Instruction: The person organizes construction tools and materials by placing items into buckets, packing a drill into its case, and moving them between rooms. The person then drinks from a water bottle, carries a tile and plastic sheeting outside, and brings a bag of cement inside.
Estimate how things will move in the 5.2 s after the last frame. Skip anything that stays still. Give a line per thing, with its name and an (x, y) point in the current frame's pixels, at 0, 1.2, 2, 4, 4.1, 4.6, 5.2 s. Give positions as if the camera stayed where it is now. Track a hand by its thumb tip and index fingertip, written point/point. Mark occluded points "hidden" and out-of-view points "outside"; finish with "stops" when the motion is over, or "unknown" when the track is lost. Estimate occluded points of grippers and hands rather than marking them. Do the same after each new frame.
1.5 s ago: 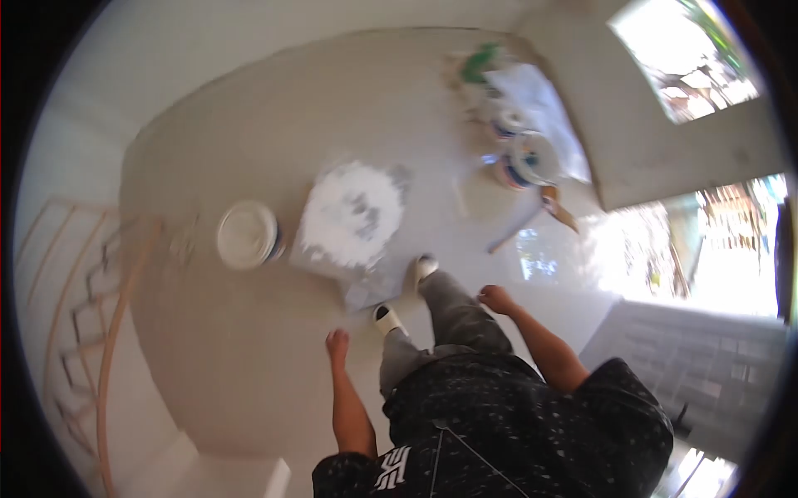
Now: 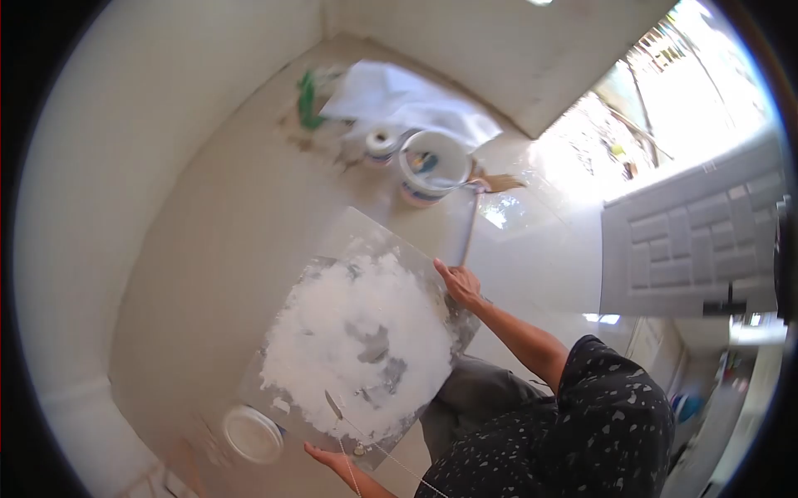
large gray plaster-smeared tile: (359, 341) (610, 270) (612, 280) (559, 113) (559, 116) (566, 101) (503, 7)
left hand: (297, 445)/(301, 436) (577, 216)/(567, 226) (554, 210)/(549, 214) (551, 62)/(552, 70) (545, 59)/(546, 65) (526, 21)/(525, 25) outside
right hand: (431, 264)/(442, 285) (664, 319)/(652, 327) (663, 359)/(662, 350) (616, 112)/(620, 123) (607, 119)/(609, 131) (593, 98)/(597, 112) (535, 3)/(537, 15)

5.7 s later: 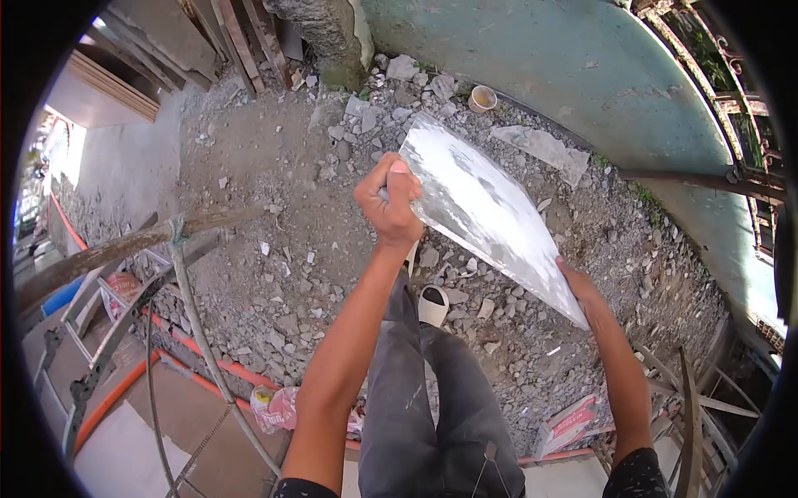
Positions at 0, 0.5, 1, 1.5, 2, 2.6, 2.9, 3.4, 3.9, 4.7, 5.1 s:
large gray plaster-smeared tile: (484, 212) (488, 107) (479, 80) (459, 56) stops
left hand: (400, 164)/(412, 187) outside/(410, 3) outside (492, 244)/(485, 245) (495, 352)/(489, 342) (479, 485)/(508, 466) (495, 480)/(513, 459) outside outside outside outside
right hand: (558, 256)/(555, 276) (585, 86)/(571, 102) (559, 63)/(547, 70) (490, 294)/(476, 301) (433, 418)/(422, 412) (425, 457)/(417, 449) outside/(441, 494) outside outside outside outside

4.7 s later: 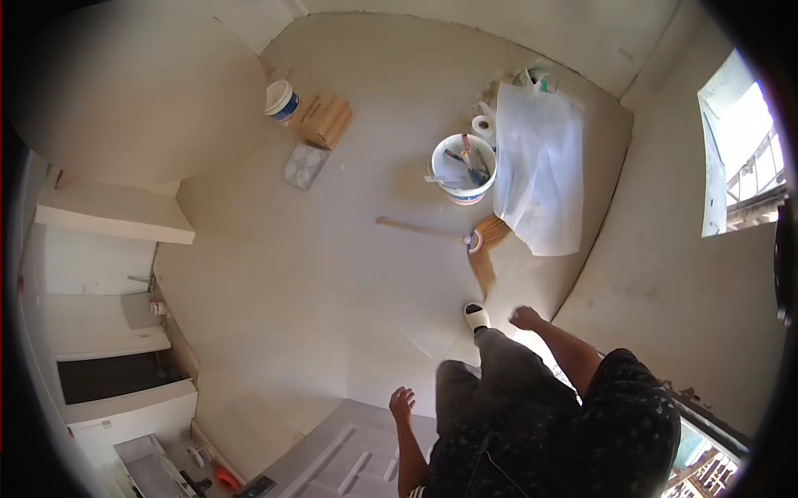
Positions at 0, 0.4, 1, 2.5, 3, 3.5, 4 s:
white plastic sheeting: (540, 168) (540, 168) (540, 168) (510, 301) (473, 386) (460, 447) (485, 439)
left hand: (404, 391)/(404, 388) (398, 361)/(399, 361) (372, 278)/(374, 282) (509, 291)/(498, 304) (499, 422)/(538, 404) (449, 424)/(463, 416) (554, 468)/(555, 464)
right hand: (509, 322)/(514, 320) (467, 243)/(471, 242) (500, 229)/(519, 223) outside (455, 415)/(474, 423) outside (526, 487)/(528, 492)

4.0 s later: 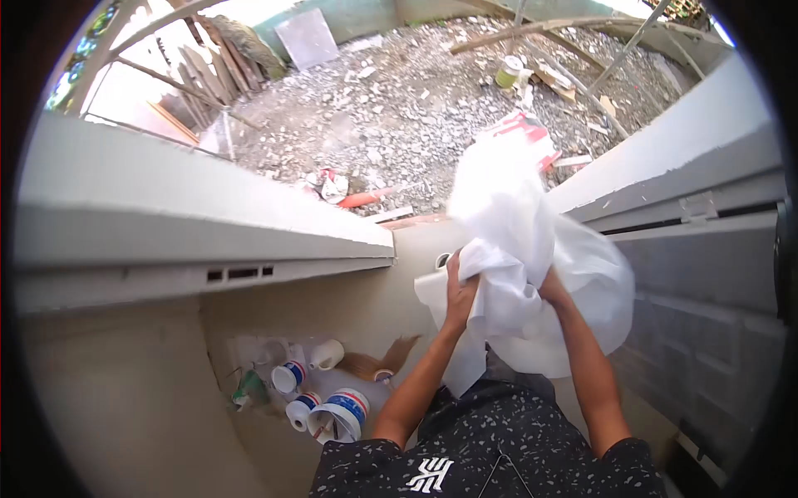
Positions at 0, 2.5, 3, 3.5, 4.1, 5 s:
red and white Holcim cement bag: (529, 137) (480, 149) (456, 169) (449, 123) (425, 127) (519, 184)
left hand: (471, 274)/(469, 260) (431, 183)/(431, 183) (470, 214)/(465, 213) (458, 161)/(457, 161) (442, 107)/(447, 110) (519, 208)/(523, 219)

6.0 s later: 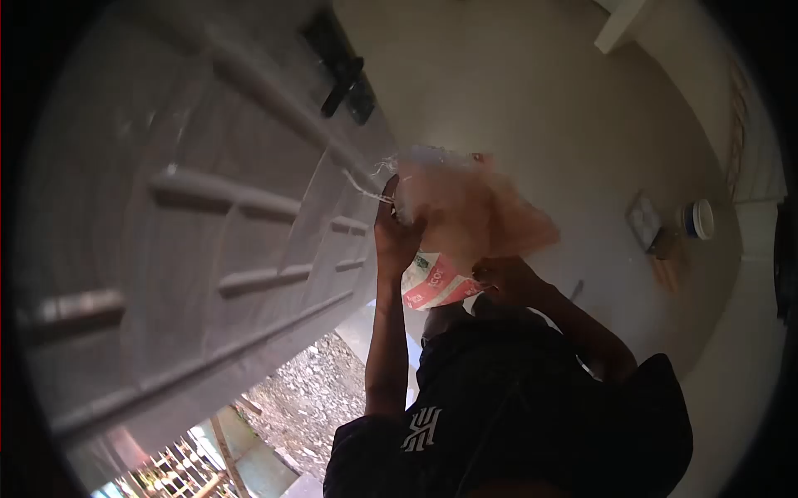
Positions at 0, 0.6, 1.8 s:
red and white Holcim cement bag: (459, 234) (479, 35) (285, 40)
left hand: (425, 215)/(403, 180) (448, 27)/(437, 16) (292, 45)/(276, 50)
right hand: (488, 285)/(484, 278) (502, 72)/(499, 67) outside

